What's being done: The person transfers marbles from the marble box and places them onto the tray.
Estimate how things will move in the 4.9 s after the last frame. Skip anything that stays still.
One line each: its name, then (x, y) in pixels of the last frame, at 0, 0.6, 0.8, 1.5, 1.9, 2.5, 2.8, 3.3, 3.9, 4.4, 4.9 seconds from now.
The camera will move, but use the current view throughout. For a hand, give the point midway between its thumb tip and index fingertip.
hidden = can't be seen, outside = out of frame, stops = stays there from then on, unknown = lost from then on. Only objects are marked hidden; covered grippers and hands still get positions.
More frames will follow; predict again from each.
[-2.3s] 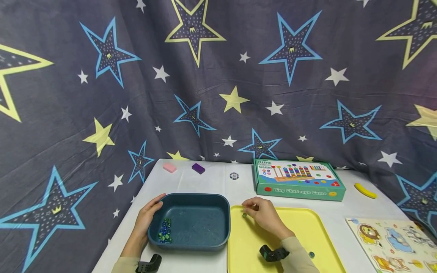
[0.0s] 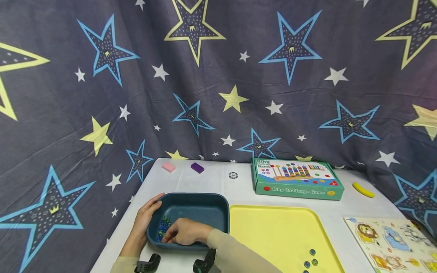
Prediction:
green glass marble: hidden hidden hidden (161, 240) (165, 240) (202, 216) (219, 208) (244, 206) (244, 216) (245, 217) (254, 225)
right hand: (172, 245) (171, 242) (172, 243) (168, 245) (171, 242) (207, 219) (224, 210) (250, 208) (250, 217) (252, 214) (234, 205)

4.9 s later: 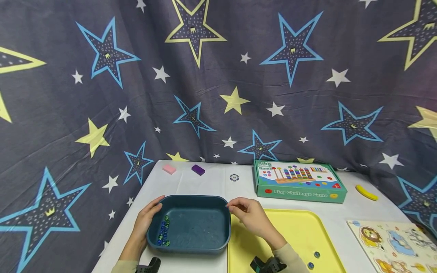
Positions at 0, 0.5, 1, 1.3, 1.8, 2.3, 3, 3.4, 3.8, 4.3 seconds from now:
green glass marble: (272, 235) (325, 268) stops
green glass marble: hidden hidden hidden hidden hidden hidden (165, 245) (170, 244) (191, 235) (230, 215)
right hand: (234, 208) (197, 229) (181, 243) (179, 246) (176, 250) (172, 245) (173, 250) (176, 246) (194, 237) (232, 215)

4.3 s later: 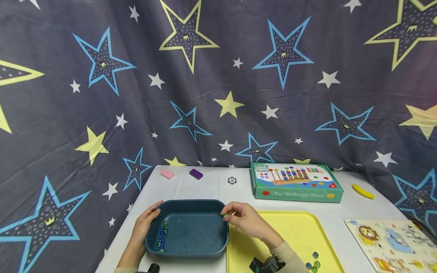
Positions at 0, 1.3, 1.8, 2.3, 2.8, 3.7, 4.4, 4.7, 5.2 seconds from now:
green glass marble: (223, 216) (240, 219) (330, 261) stops
blue glass marble: hidden hidden hidden hidden hidden (163, 249) (165, 248) (176, 243) (198, 225)
right hand: (230, 217) (246, 221) (243, 210) (214, 221) (182, 241) (172, 253) (174, 251) (183, 245) (207, 227)

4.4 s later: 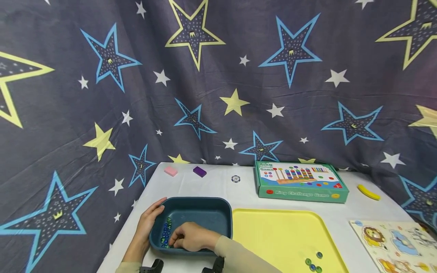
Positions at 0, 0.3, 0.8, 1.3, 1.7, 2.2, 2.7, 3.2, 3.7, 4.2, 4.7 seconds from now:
blue glass marble: (171, 245) (182, 240) (204, 223) (238, 203) (249, 205) (246, 217) (245, 217) (250, 223) stops
right hand: (178, 248) (187, 242) (211, 225) (243, 205) (254, 208) (253, 217) (252, 218) (243, 207) (201, 220) (182, 241) (171, 244)

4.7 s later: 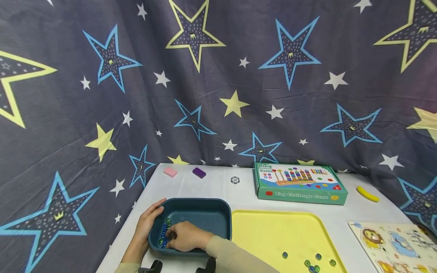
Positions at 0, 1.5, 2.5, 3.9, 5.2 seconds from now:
green glass marble: hidden (168, 248) (211, 224) (244, 219) hidden
right hand: (171, 245) (176, 250) (215, 224) (251, 220) (224, 221)

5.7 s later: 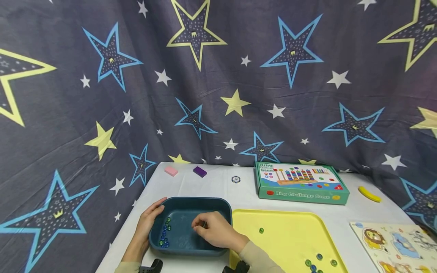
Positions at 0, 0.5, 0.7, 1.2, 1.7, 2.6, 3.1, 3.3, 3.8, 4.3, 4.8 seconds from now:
dark blue glass marble: hidden hidden hidden hidden (167, 246) (196, 223) (223, 212) (234, 204) (251, 203) (247, 215) (246, 220)
right hand: (198, 230) (180, 240) (177, 243) (175, 249) (175, 250) (202, 225) (229, 213) (241, 206) (257, 204) (253, 217) (253, 220)

